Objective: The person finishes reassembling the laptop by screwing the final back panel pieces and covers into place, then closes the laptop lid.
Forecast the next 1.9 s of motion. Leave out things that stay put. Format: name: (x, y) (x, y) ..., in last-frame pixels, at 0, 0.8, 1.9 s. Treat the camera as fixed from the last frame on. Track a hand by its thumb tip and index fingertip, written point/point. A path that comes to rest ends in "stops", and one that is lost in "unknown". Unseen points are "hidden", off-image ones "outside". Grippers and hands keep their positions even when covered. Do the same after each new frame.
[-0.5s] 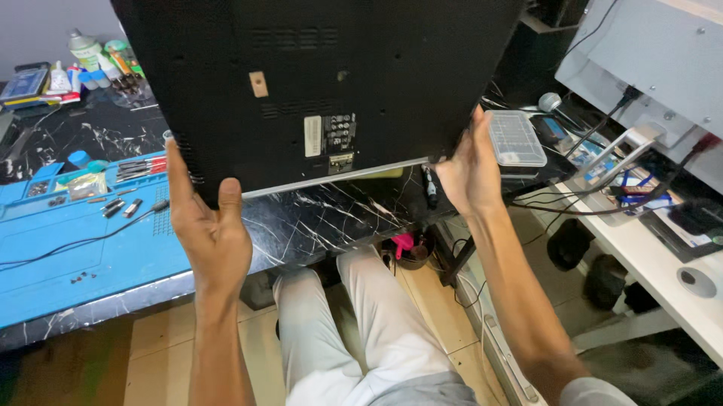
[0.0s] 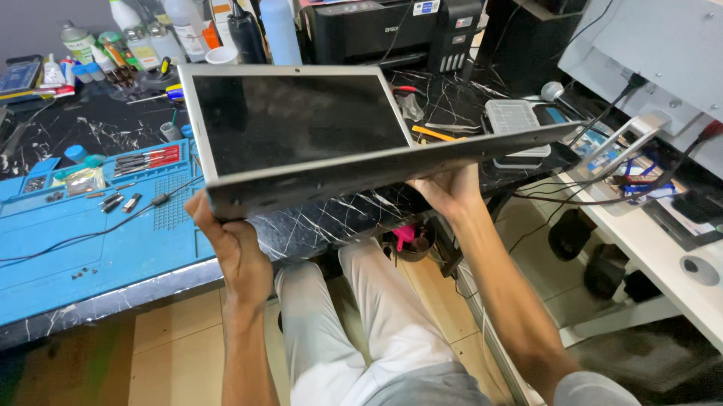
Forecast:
silver laptop with black underside: (333, 147) (312, 170) (318, 147)
left hand: (236, 210)/(233, 187) (208, 209)/(237, 197) (237, 179)/(233, 172)
right hand: (452, 135)/(425, 133) (396, 126)/(392, 137) (387, 93)/(385, 106)

